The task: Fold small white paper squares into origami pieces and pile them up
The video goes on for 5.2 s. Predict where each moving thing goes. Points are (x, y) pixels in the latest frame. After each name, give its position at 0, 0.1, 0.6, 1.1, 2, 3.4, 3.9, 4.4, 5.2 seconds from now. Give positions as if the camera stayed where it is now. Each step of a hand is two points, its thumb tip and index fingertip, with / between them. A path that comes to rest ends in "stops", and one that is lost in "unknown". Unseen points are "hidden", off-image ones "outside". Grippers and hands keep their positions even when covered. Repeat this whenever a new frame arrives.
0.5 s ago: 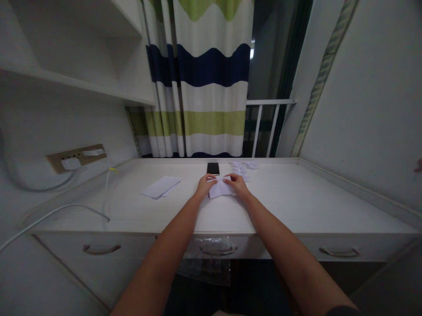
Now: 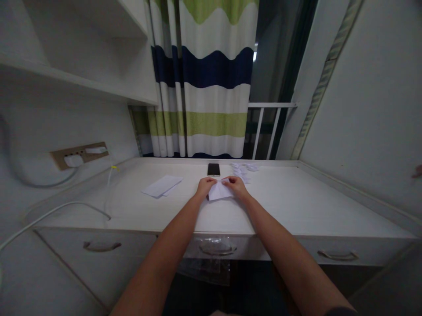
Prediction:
left hand: (217, 182)/(217, 183) (217, 182)/(217, 183) (215, 182)/(215, 184) (213, 182)/(213, 184) (215, 180)/(214, 183) (219, 191)/(217, 186) stops
right hand: (221, 182)/(221, 181) (221, 182)/(221, 182) (220, 183)/(219, 182) (220, 189)/(213, 187) (215, 190)/(217, 184) (218, 185)/(219, 186) stops

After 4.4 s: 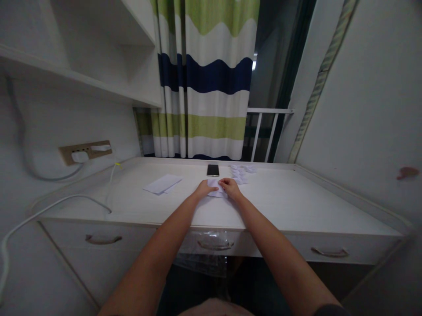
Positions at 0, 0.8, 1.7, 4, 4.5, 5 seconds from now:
left hand: (218, 189)/(217, 185) (217, 187)/(215, 182) (214, 183)/(211, 179) (216, 183)/(218, 182) (219, 181)/(219, 181) (220, 186)/(216, 190)

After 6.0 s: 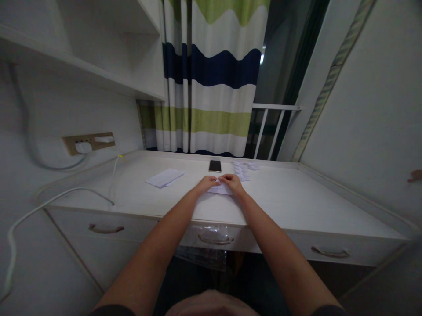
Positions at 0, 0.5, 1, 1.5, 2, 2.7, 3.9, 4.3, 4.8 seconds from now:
white folded origami paper: (220, 189) (221, 189) (221, 188) (220, 188) (221, 185) (223, 182) (218, 175) stops
left hand: (222, 184)/(219, 186) (223, 184)/(219, 187) (223, 181)/(219, 187) (223, 181)/(220, 186) (223, 179)/(220, 186) (222, 176)/(221, 183) (217, 174)/(217, 173) (214, 173)/(214, 172) (217, 176)/(216, 174)
right hand: (218, 178)/(219, 180) (219, 178)/(221, 182) (219, 178)/(219, 181) (219, 177)/(220, 181) (222, 175)/(222, 179) (226, 173)/(225, 177) (223, 173)/(222, 172) (224, 172)/(223, 170) (220, 180)/(219, 176)

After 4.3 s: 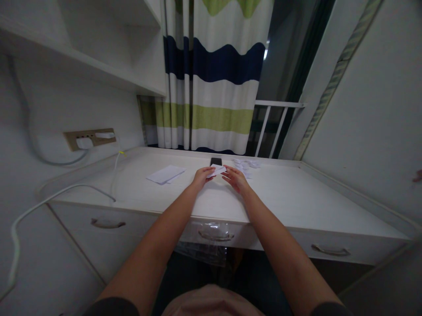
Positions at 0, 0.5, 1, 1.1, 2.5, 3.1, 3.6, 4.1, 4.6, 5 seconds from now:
left hand: (215, 170)/(216, 169) (218, 173)/(217, 171) (219, 171)/(220, 174) (221, 171)/(222, 174) (222, 173)/(221, 173) (221, 176)/(219, 169) (221, 177)/(219, 171) (220, 173)/(218, 171) (217, 170)/(218, 167) (213, 169)/(215, 167)
right hand: (225, 170)/(224, 167) (221, 177)/(221, 173) (221, 173)/(222, 176) (222, 171)/(224, 175) (222, 174)/(225, 173) (223, 175)/(226, 172) (220, 177)/(223, 174) (222, 174)/(225, 172) (223, 173)/(226, 171) (224, 171)/(225, 169)

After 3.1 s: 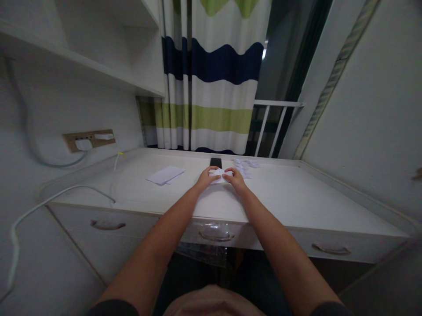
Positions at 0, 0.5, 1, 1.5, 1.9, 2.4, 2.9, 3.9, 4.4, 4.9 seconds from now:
left hand: (220, 177)/(219, 169) (220, 178)/(218, 171) (219, 173)/(217, 171) (217, 171)/(217, 167) (212, 169)/(215, 167) (217, 174)/(219, 173) stops

